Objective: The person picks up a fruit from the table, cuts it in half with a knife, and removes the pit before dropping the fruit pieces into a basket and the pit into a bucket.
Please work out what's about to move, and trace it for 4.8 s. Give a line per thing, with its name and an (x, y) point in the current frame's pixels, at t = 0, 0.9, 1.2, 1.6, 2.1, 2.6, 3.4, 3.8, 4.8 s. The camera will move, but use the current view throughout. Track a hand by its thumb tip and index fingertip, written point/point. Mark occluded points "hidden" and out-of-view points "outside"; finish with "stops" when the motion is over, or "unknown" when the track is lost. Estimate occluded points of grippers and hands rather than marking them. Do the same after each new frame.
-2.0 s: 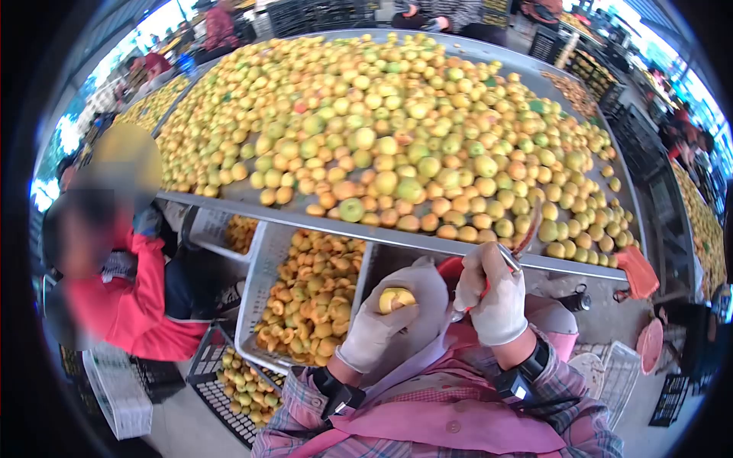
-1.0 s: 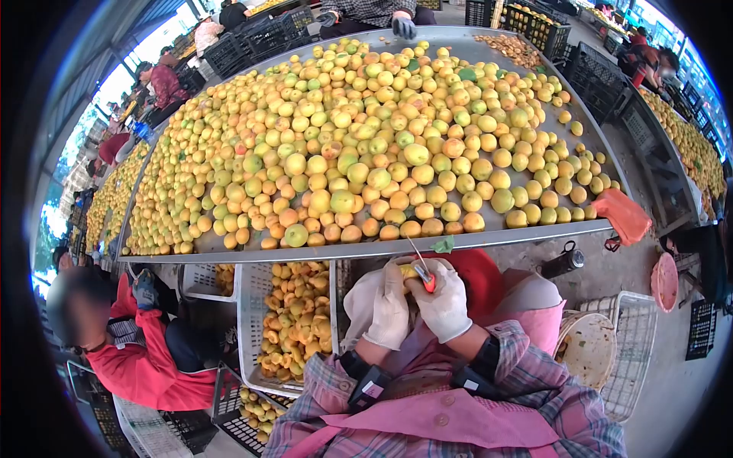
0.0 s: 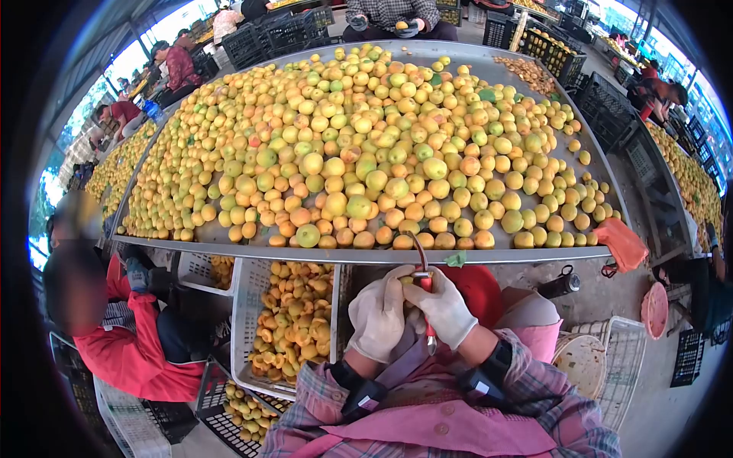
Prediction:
red-handled curved pitting knife: (425, 281) (348, 280) (354, 255) (446, 264) (450, 261) (459, 259) (413, 300) (454, 263) (458, 278)
yellow apricot: (409, 283) (342, 313) (350, 317) (402, 305) (409, 306) (410, 304) (409, 325) (409, 315) (402, 298)
left hand: (397, 284)/(403, 273) (354, 317)/(358, 309) (367, 322)/(366, 306) (420, 317)/(412, 304) (431, 321)/(424, 304) (428, 322)/(427, 312) (419, 311)/(423, 299) (414, 324)/(416, 300) (424, 302)/(426, 284)
right hand: (406, 288)/(410, 280) (332, 282)/(328, 264) (321, 268)/(316, 254) (415, 261)/(404, 251) (419, 259)/(421, 286) (430, 252)/(429, 283) (383, 307)/(388, 306) (435, 252)/(434, 276) (428, 282)/(431, 280)

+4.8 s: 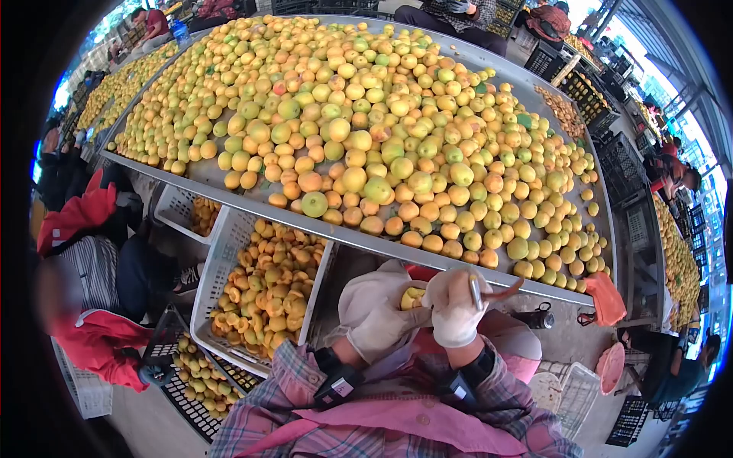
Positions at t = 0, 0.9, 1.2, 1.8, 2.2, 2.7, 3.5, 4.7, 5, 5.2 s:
red-handled curved pitting knife: (473, 294) (471, 276) (472, 269) (479, 272) (522, 318) (540, 328) (559, 333) (544, 321) (515, 305) (500, 292)
yellow apricot: (412, 300) (421, 323) (420, 321) (419, 320) (387, 305) hidden hidden hidden hidden hidden
orange-yellow apricot: hidden hidden hidden hidden hidden hidden hidden (415, 193) (440, 226) (457, 265)
left hand: (436, 310)/(438, 292) (417, 299)/(429, 310) (422, 297)/(434, 309) (431, 327)/(438, 302) (398, 298)/(398, 290) (267, 317)/(264, 311) (412, 209)/(404, 195) (425, 205)/(413, 182) (444, 243)/(443, 213) (457, 282)/(461, 247)
right hand: (441, 290)/(447, 289) (445, 266)/(442, 292) (459, 259)/(443, 290) (487, 252)/(463, 290) (523, 303)/(509, 321) (547, 314)/(533, 326) (571, 322)/(560, 330) (555, 308)/(534, 308) (514, 306)/(505, 290) (497, 302)/(489, 274)

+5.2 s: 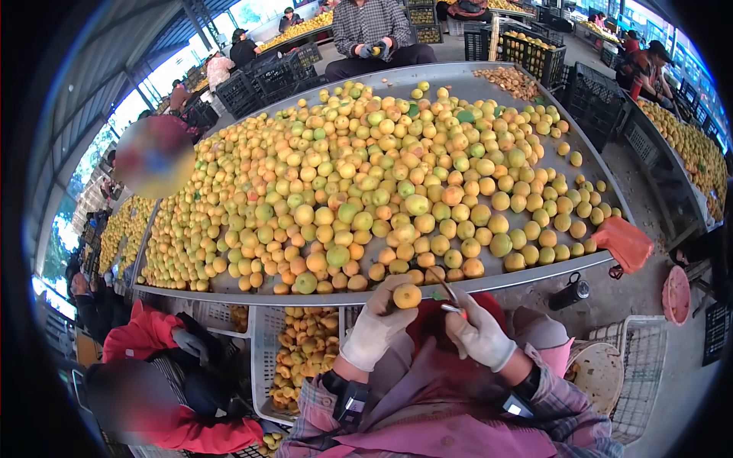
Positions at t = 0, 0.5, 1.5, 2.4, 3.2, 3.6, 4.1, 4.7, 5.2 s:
red-handled curved pitting knife: (455, 307) (434, 324) (426, 335) (447, 344) (446, 345) (447, 345) (443, 344) (443, 339) (434, 332)
orange-yellow apricot: (407, 297) (409, 328) (406, 335) (418, 331) (423, 336) (421, 335) (424, 337) (428, 328) (415, 318)
left hand: (411, 311)/(407, 280) (417, 342)/(413, 312) (415, 348)/(408, 320) (417, 336)/(423, 319) (426, 341)/(431, 327) (423, 338)/(430, 324) (428, 341)/(435, 332) (426, 337)/(436, 327) (415, 330)/(419, 316)
right hand: (449, 318)/(442, 293) (428, 331)/(426, 305) (441, 316)/(417, 344) (438, 355)/(444, 339) (438, 354)/(447, 339) (439, 356)/(447, 342) (437, 352)/(448, 341) (435, 347)/(443, 332) (425, 341)/(433, 328)

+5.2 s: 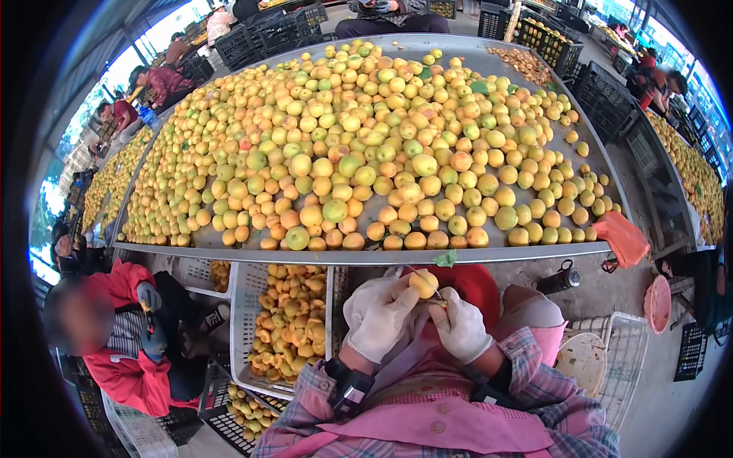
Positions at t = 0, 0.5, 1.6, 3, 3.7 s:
red-handled curved pitting knife: (440, 300) (435, 299) (437, 302) (439, 310) (431, 315)
orange-yellow apricot: (423, 283) (417, 282) (419, 285) (426, 300) (415, 306)
left hand: (422, 295)/(426, 281) (416, 290)/(419, 283) (430, 294)/(417, 279) (442, 314)/(426, 290) (425, 312)/(414, 304)
right hand: (430, 309)/(439, 295) (425, 306)/(432, 290) (427, 308)/(436, 294) (420, 326)/(415, 286) (415, 332)/(406, 298)

